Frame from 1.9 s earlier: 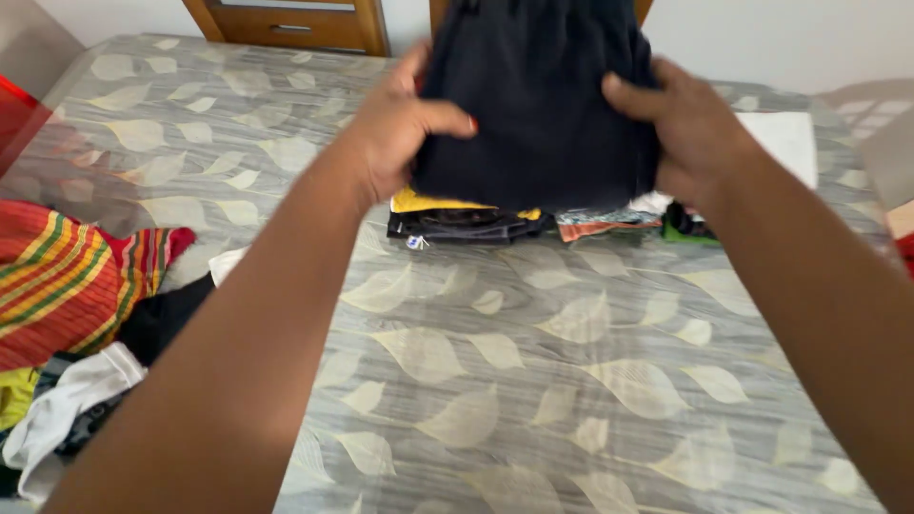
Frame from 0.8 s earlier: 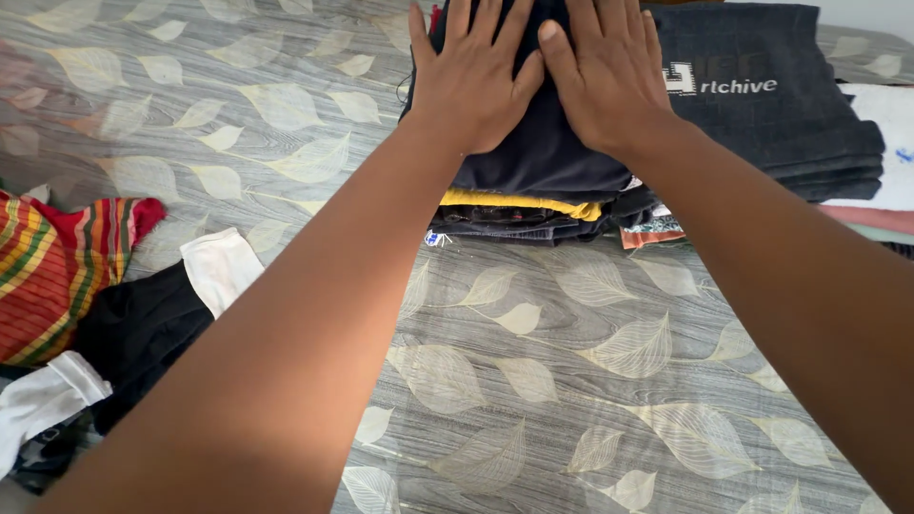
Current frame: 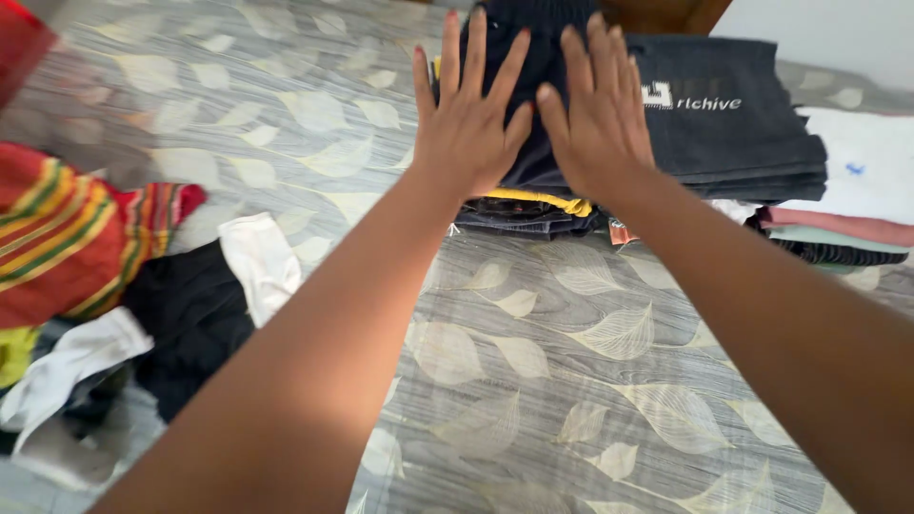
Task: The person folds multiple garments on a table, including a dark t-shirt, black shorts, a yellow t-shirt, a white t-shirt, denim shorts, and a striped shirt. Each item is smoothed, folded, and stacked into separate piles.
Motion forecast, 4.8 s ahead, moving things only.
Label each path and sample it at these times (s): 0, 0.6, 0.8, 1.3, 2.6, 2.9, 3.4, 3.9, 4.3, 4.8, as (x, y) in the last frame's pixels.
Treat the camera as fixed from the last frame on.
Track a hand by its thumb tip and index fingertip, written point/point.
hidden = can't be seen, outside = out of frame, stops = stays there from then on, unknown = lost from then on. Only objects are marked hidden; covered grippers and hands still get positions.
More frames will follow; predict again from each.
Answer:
white sock: (260, 264) (260, 264) (260, 264) (260, 264) (272, 297) (310, 291) (247, 388) (531, 491) outside outside
long white sock: (71, 368) (71, 368) (71, 368) (147, 348) hidden hidden hidden hidden hidden hidden
black and grey striped sock: (89, 404) (89, 404) (89, 404) hidden (234, 330) (203, 345) (196, 348) stops
left hand: (527, 110)/(522, 34) (335, 350)/(286, 276) (236, 403)/(182, 346) (133, 416)/(34, 378) (198, 365)/(186, 329) (177, 378)/(139, 330) (237, 362)/(223, 287) (500, 443)/(528, 386) (746, 424)/(760, 427) outside/(887, 362)
right hand: (543, 93)/(570, 31) (402, 340)/(401, 261) (352, 403)/(340, 325) (298, 399)/(298, 328) (259, 283)/(274, 256) (303, 294)/(334, 266) (248, 345)/(280, 303) (551, 451)/(563, 360) (865, 492)/(824, 413) outside

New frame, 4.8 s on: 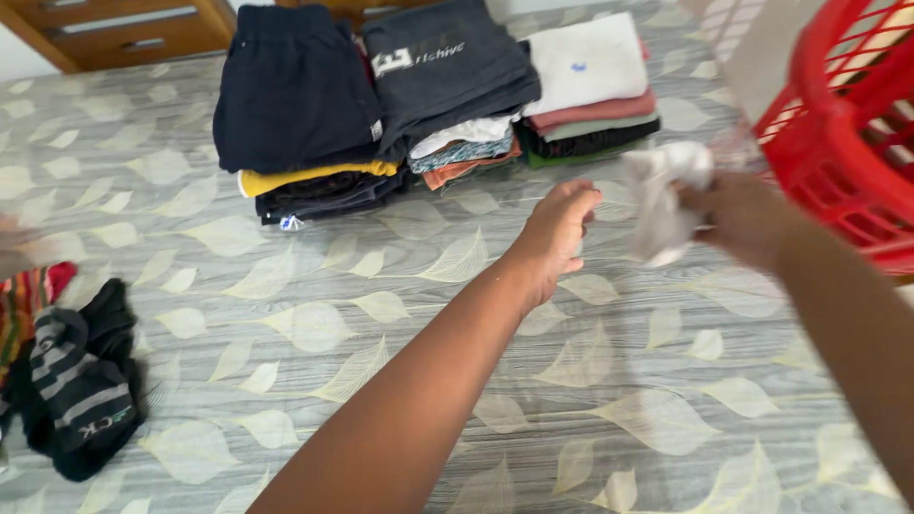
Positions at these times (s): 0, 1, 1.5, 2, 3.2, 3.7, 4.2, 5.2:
white sock: (664, 200) (677, 184) (686, 211) stops
red, yellow and green striped shirt: (23, 307) (23, 307) (23, 307) outside outside outside stops
yellow t-shirt: outside outside outside outside outside outside outside (659, 39)
left hand: (595, 197)/(599, 196) (502, 262)/(506, 250) (156, 358)/(139, 333) outside outside outside outside outside
right hand: (679, 188)/(666, 190) (654, 199)/(689, 163) (524, 280)/(534, 236) (390, 367)/(391, 323) outside outside outside outside

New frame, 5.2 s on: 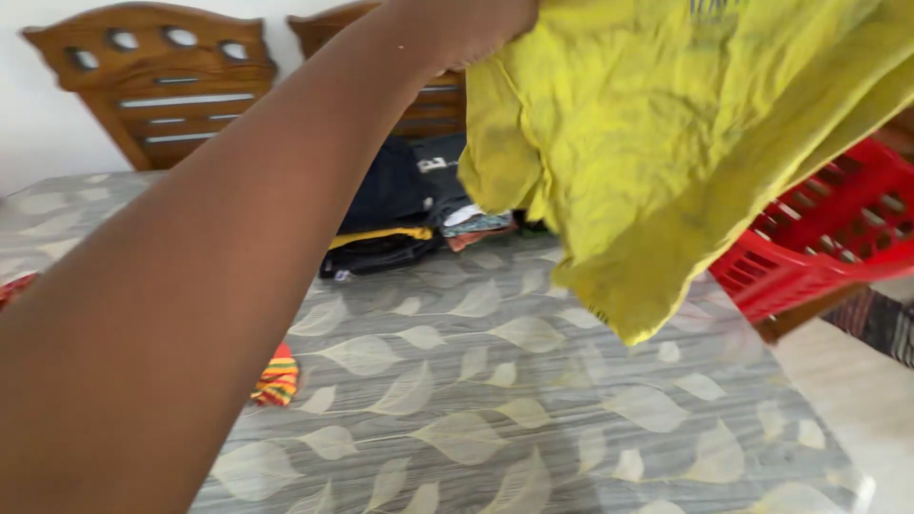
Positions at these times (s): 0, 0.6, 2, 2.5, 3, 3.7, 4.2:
yellow t-shirt: (657, 136) (533, 412) (544, 433) (550, 447) (534, 403) (530, 406) (539, 398)
left hand: (519, 22)/(504, 29) (358, 396)/(378, 365) outside (433, 506)/(441, 472) (430, 334)/(428, 307) (405, 336)/(409, 310) (404, 356)/(398, 348)
right hand: (788, 19)/(754, 23) (494, 476)/(484, 440) outside outside (648, 342)/(649, 340) (617, 359)/(620, 337) (479, 329)/(485, 328)

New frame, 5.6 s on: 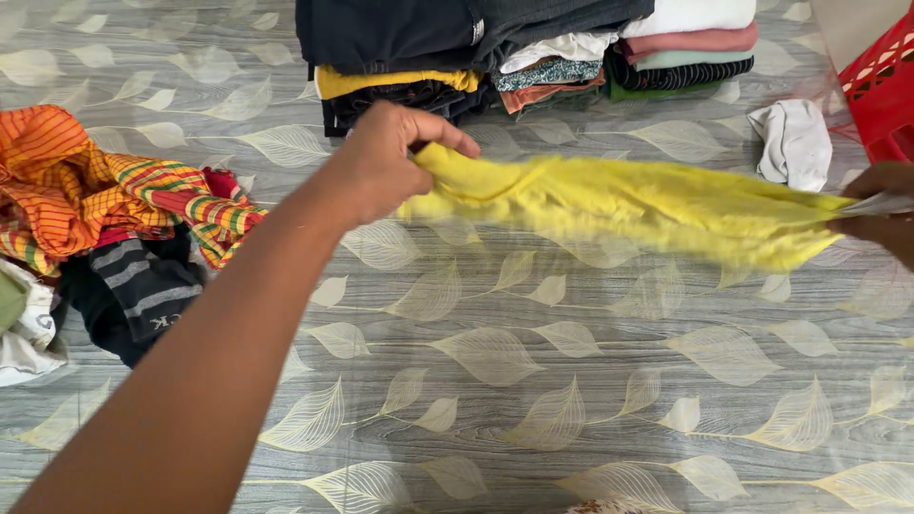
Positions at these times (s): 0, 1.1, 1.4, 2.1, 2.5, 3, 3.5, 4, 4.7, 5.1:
yellow t-shirt: (621, 207) (560, 296) (560, 298) (589, 295) (620, 293) (617, 292) (616, 289) (619, 292) (625, 294) (625, 296)
left hand: (423, 188)/(470, 157) (414, 365)/(425, 325) (409, 350)/(380, 297) (465, 301)/(427, 250) (512, 322)/(511, 266) (512, 342)/(505, 279) (519, 361)/(483, 269) (512, 358)/(491, 266) (530, 360)/(511, 285) (525, 332)/(517, 290)
right hand: (824, 231)/(834, 219) (509, 341)/(528, 317) (480, 359)/(490, 308) (448, 379)/(480, 305) (549, 331)/(550, 315) (561, 326)/(587, 295) (521, 325)/(552, 280) (547, 309)/(594, 279) (563, 307)/(597, 266) (536, 327)/(568, 280)

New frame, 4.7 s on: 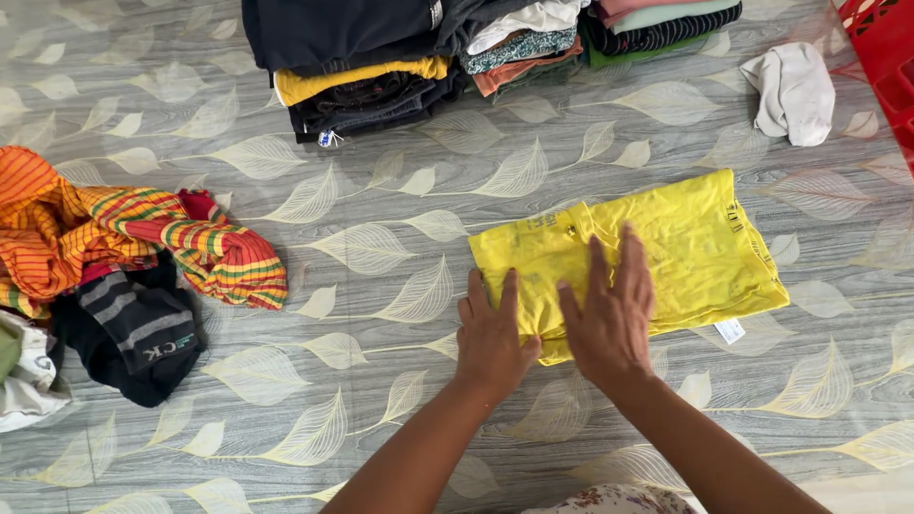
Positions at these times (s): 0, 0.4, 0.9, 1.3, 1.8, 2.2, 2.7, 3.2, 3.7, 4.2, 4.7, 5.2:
yellow t-shirt: (628, 266) (629, 267) (643, 284) (656, 266) (652, 268) (655, 266) (650, 270) (626, 91) outside outside outside outside
left hand: (537, 346)/(508, 273) (529, 319)/(516, 276) (581, 316)/(517, 221) (608, 338)/(619, 272) (625, 331)/(627, 270) (629, 331)/(628, 244) (617, 316)/(605, 259) (570, 143)/(556, 74) outside outside (439, 27)/outside (258, 190)/(151, 74)
right hand: (564, 289)/(595, 242) (539, 312)/(566, 259) (561, 288)/(566, 263) (698, 256)/(686, 245) (673, 244)/(708, 198) (642, 243)/(670, 196) (678, 271)/(713, 254) (674, 67)/(671, 57) outside outside outside (338, 112)/(319, 11)

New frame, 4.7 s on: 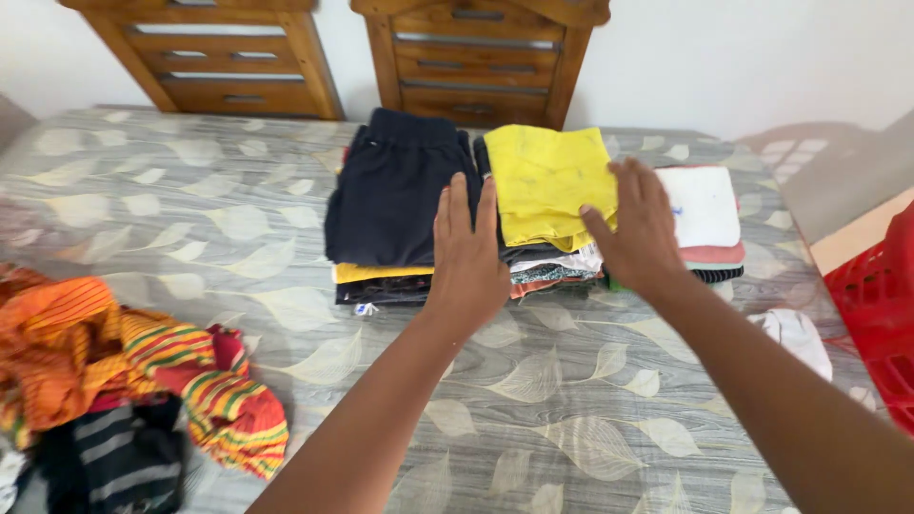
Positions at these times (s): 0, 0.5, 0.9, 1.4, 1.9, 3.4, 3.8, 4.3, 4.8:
greyish white sleeveless shirt: hidden outside outside outside outside outside outside outside (485, 505)
left hand: (488, 261)/(484, 183) (285, 409)/(231, 316) outside outside outside (533, 496)/(549, 428) (515, 497)/(515, 409) (382, 495)/(396, 434) (388, 458)/(385, 470)
right hand: (586, 211)/(615, 164) (381, 352)/(388, 274) (104, 484)/(72, 408) outside outside outside outside/(639, 513) outside/(761, 476) outside

